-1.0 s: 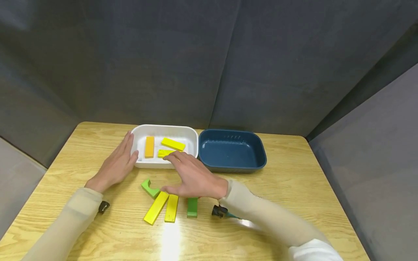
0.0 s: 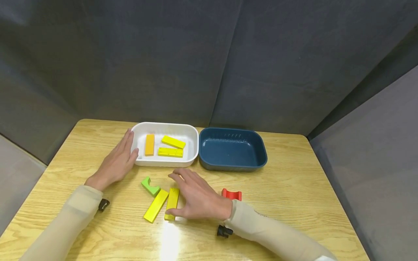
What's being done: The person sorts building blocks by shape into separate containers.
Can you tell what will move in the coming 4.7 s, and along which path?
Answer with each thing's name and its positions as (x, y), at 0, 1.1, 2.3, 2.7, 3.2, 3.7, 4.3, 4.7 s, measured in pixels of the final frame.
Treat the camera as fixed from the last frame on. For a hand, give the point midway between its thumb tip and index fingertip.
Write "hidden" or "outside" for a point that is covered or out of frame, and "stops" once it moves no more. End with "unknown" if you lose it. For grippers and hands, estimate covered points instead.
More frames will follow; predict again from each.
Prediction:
yellow rectangular block: (172, 204) (172, 204) (172, 204) (172, 204) (174, 202) (176, 192) (182, 169) hidden
right hand: (175, 192) (174, 202) (175, 203) (175, 202) (176, 198) (180, 189) (184, 169) unknown

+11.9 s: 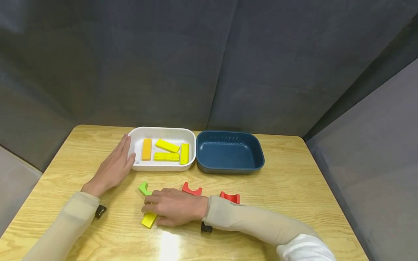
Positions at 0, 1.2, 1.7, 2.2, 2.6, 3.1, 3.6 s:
yellow rectangular block: (153, 212) (155, 213) (157, 214) (157, 212) (159, 207) (162, 186) hidden
right hand: (158, 214) (163, 211) (164, 212) (164, 209) (167, 203) (170, 185) unknown

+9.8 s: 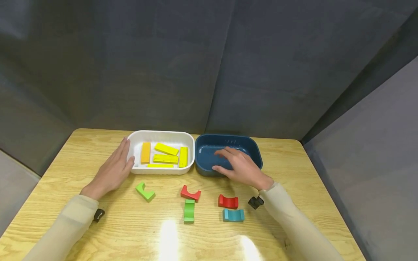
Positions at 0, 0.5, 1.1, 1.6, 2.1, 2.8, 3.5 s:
right hand: (220, 161) (240, 160) (259, 155) (257, 154) unknown

